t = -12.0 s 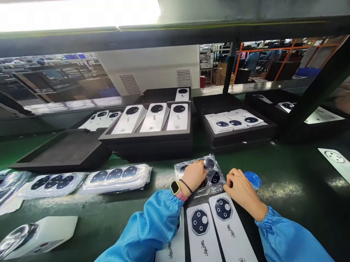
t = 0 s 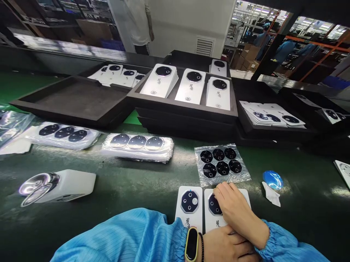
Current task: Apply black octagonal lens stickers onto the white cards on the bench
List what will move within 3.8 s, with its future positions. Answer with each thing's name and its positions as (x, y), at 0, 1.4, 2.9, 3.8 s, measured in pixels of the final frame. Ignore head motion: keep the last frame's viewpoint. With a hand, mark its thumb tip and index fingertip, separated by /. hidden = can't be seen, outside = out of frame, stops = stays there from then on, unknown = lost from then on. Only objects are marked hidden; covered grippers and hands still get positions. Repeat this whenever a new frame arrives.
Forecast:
blue octagonal protective film: (215, 204) (217, 203) (248, 221) (271, 178)
right hand: (226, 197)/(216, 200) (218, 189)/(217, 196) (250, 214)/(249, 226) (254, 176)/(252, 181)

